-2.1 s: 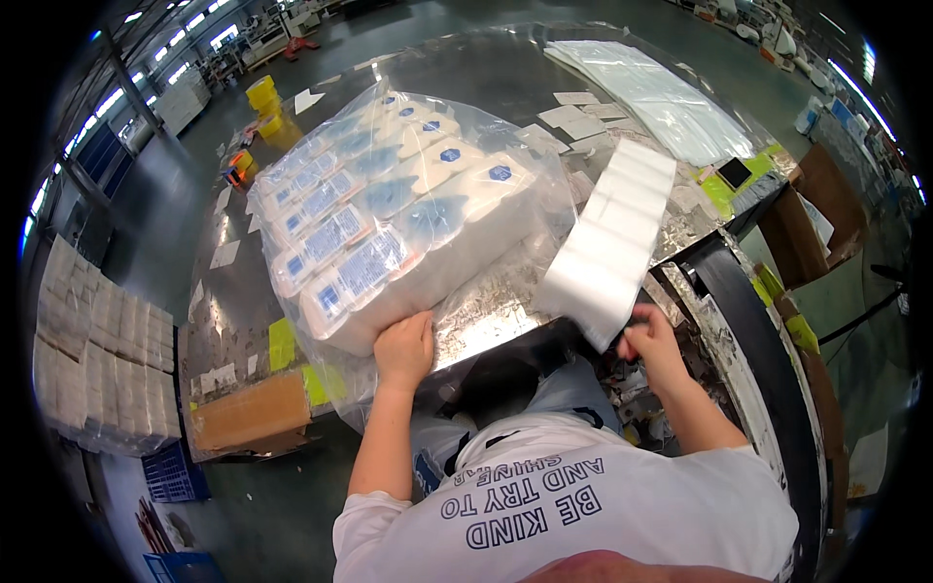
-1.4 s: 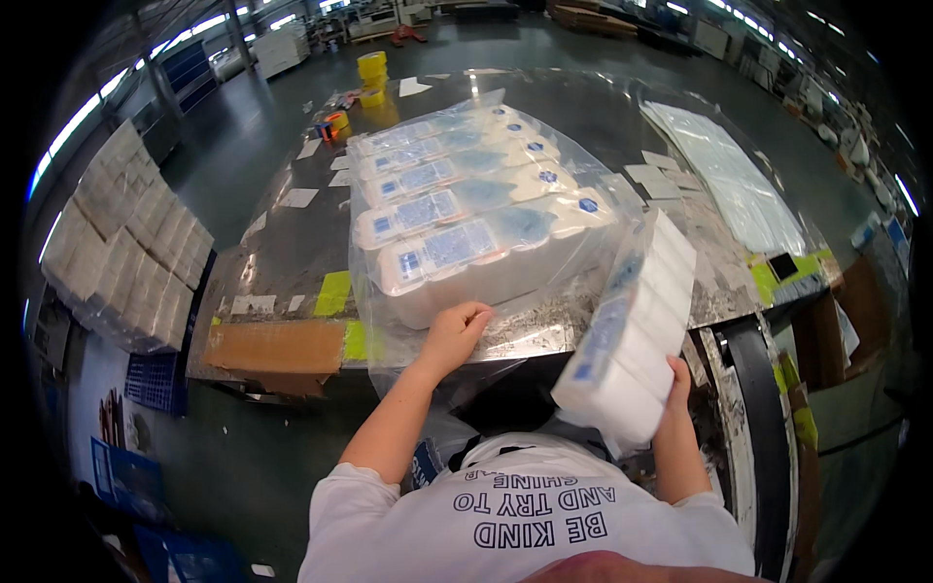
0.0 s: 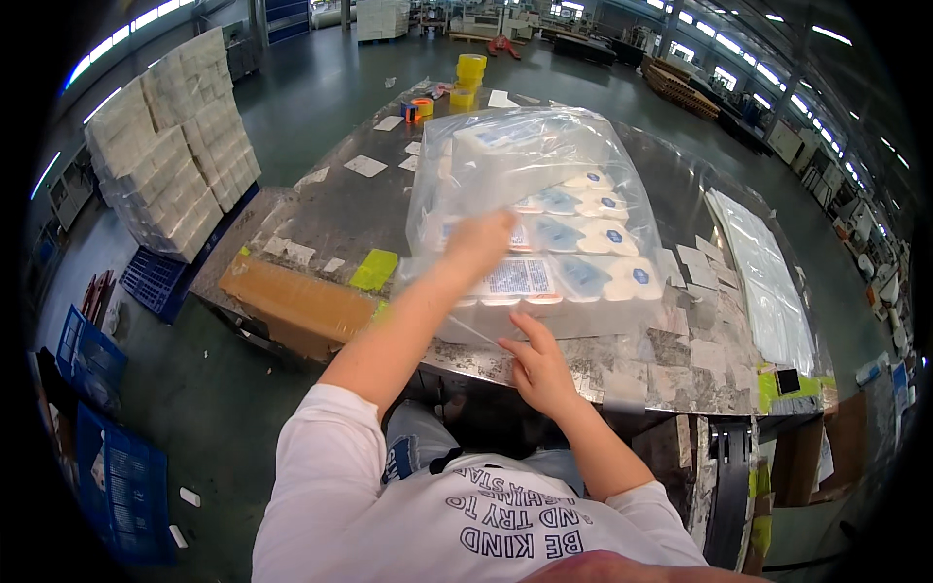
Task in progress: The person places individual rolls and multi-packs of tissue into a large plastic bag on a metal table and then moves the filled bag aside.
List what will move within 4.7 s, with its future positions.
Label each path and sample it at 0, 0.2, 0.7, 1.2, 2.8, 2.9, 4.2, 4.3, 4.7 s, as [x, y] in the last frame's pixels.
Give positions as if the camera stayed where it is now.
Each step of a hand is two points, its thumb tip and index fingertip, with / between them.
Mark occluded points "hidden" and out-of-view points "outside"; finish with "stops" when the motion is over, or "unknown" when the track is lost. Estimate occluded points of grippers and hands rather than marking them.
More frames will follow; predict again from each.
left hand: [507, 228]/[508, 233] [469, 204]/[467, 207] [519, 228]/[515, 229] [508, 219]/[500, 217] stops
right hand: [518, 360]/[506, 342] [564, 380]/[560, 363] [596, 348]/[590, 345] [599, 349]/[593, 344] [600, 350]/[593, 343] [601, 350]/[593, 343] [467, 309]/[470, 283] [465, 309]/[468, 286] [465, 312]/[466, 300]

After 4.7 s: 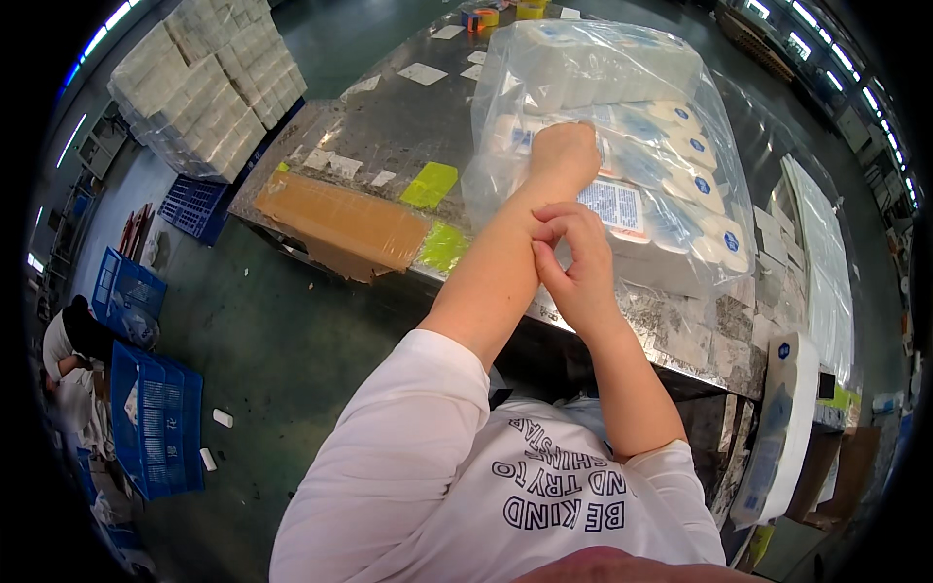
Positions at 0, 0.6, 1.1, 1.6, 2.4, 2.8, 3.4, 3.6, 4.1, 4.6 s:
large clear plastic bag of tissue packs: [606, 157] [605, 157] [605, 156] [605, 156] [606, 157] [608, 156] [625, 165] stops
white tissue roll pack with blue label: [778, 429] [778, 429] [778, 429] [778, 429] [778, 429] [778, 429] [791, 326] [789, 323] [789, 313] [796, 306]
right hand: [539, 248]/[544, 234] [540, 250]/[546, 237] [540, 252]/[543, 234] [545, 266]/[544, 245] [553, 287]/[543, 257] [551, 307]/[540, 282] [797, 391]/[809, 403] [800, 378]/[797, 396] [764, 334]/[768, 350] [760, 319]/[771, 328]

